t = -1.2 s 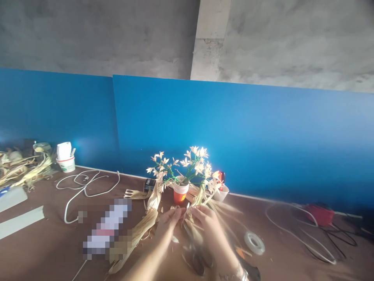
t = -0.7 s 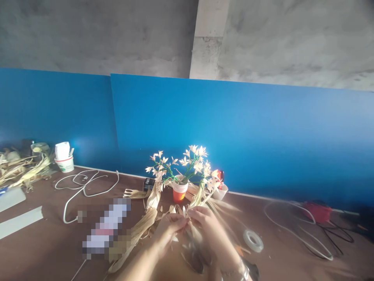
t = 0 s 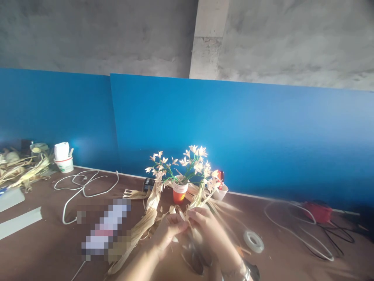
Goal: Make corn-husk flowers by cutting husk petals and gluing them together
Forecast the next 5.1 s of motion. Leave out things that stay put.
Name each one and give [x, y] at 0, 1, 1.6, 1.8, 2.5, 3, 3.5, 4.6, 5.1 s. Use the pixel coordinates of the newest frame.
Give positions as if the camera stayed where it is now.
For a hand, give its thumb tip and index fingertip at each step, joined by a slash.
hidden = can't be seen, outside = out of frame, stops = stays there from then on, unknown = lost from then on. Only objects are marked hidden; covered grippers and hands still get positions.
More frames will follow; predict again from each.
small corn-husk flower: [183, 215] [184, 220] [181, 209] [180, 209] [181, 211] [179, 208] [178, 208] [185, 209] [181, 209]
left hand: [190, 221]/[188, 230] [190, 224]/[187, 231] [181, 217]/[182, 225] [182, 215]/[180, 222] [184, 215]/[186, 220] [177, 213]/[180, 215] [174, 211]/[177, 217] [185, 215]/[185, 218] [183, 213]/[182, 217]
right hand: [187, 212]/[189, 219] [188, 218]/[193, 225] [184, 215]/[176, 218] [180, 218]/[173, 217] [187, 210]/[192, 218] [183, 209]/[183, 217] [181, 212]/[186, 222] [194, 207]/[193, 213] [237, 255]/[226, 235]

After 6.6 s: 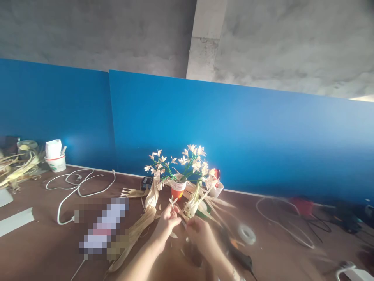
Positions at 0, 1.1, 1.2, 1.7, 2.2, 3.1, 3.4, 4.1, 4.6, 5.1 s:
small corn-husk flower: [174, 202] [180, 211] [180, 211] [175, 209] [159, 197] [166, 200] [175, 208] [176, 208] [179, 211] [179, 210]
left hand: [182, 215]/[178, 214] [187, 220]/[187, 225] [186, 221]/[186, 226] [181, 215]/[181, 219] [167, 204]/[167, 207] [172, 206]/[172, 210] [181, 213]/[179, 222] [180, 216]/[182, 216] [178, 216]/[181, 220] [181, 216]/[182, 220]
right hand: [186, 228]/[185, 231] [189, 222]/[184, 224] [189, 223]/[185, 226] [191, 217]/[188, 220] [187, 227]/[183, 236] [175, 233]/[173, 234] [182, 221]/[184, 223] [184, 217]/[181, 220] [189, 219]/[188, 224] [186, 219]/[182, 222]

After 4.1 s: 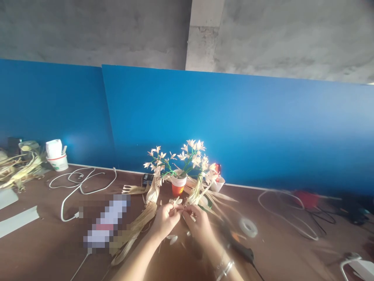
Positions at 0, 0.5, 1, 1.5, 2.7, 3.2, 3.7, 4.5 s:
small corn-husk flower: [177, 204] [180, 206] [180, 205] [173, 198] [177, 199] [184, 205] [183, 206] [184, 212]
left hand: [181, 211]/[183, 211] [179, 211]/[182, 214] [181, 211]/[183, 215] [170, 200]/[176, 206] [179, 204]/[184, 208] [186, 209]/[186, 214] [185, 210]/[186, 216] [184, 214]/[185, 222]
right hand: [185, 212]/[181, 215] [190, 214]/[189, 218] [187, 213]/[183, 217] [188, 224]/[187, 231] [194, 199]/[191, 201] [191, 206]/[188, 214] [190, 211]/[185, 213] [195, 217]/[193, 219]

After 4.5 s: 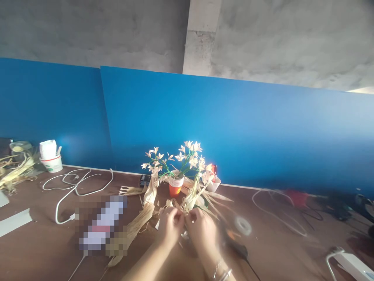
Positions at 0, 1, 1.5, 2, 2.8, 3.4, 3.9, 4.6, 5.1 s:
small corn-husk flower: [181, 212] [177, 208] [178, 204] [177, 199] [181, 209] stops
black hot glue gun: [231, 242] [229, 224] [196, 220] [195, 219] [196, 222] [196, 223] [196, 223] [196, 222] [220, 221]
left hand: [181, 214]/[182, 222] [175, 213]/[177, 215] [175, 207]/[177, 210] [176, 203]/[176, 206] [179, 208]/[181, 212] stops
right hand: [192, 216]/[190, 219] [230, 235]/[225, 221] [190, 220]/[190, 222] [190, 220]/[193, 230] [191, 224]/[190, 230] [190, 225]/[192, 237] [189, 226]/[192, 236] [190, 225]/[191, 232] [211, 224]/[207, 223]

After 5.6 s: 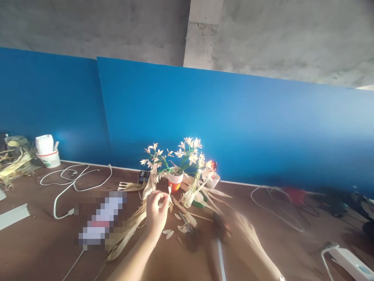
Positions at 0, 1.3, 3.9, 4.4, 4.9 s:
small corn-husk flower: [169, 194] [175, 200] [175, 194] [181, 209] [178, 199]
black hot glue gun: [221, 228] [221, 228] [225, 221] [200, 191] [195, 198]
left hand: [166, 196]/[168, 198] [172, 205]/[176, 207] [176, 198]/[177, 205] [183, 206]/[181, 214] [180, 200]/[179, 205]
right hand: [227, 232]/[218, 224] [185, 201]/[180, 201] [229, 229]/[222, 216] [189, 196]/[195, 203] unknown

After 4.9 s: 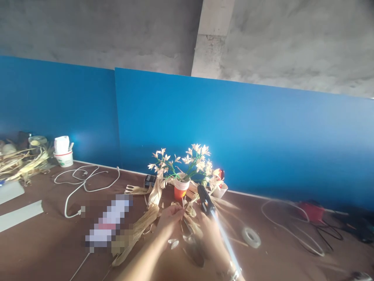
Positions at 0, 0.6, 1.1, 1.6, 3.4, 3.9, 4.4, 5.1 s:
small corn-husk flower: [184, 207] [180, 200] [181, 201] [181, 201] [172, 195] [174, 196] [179, 201] [182, 208]
black hot glue gun: [204, 208] [198, 216] [196, 219] [197, 219] hidden [233, 248] hidden hidden
left hand: [186, 209]/[184, 214] [181, 207]/[180, 210] [182, 207]/[180, 211] [182, 207]/[180, 212] [174, 200]/[173, 202] [176, 202]/[175, 204] [180, 207]/[178, 213] [185, 216]/[182, 220]

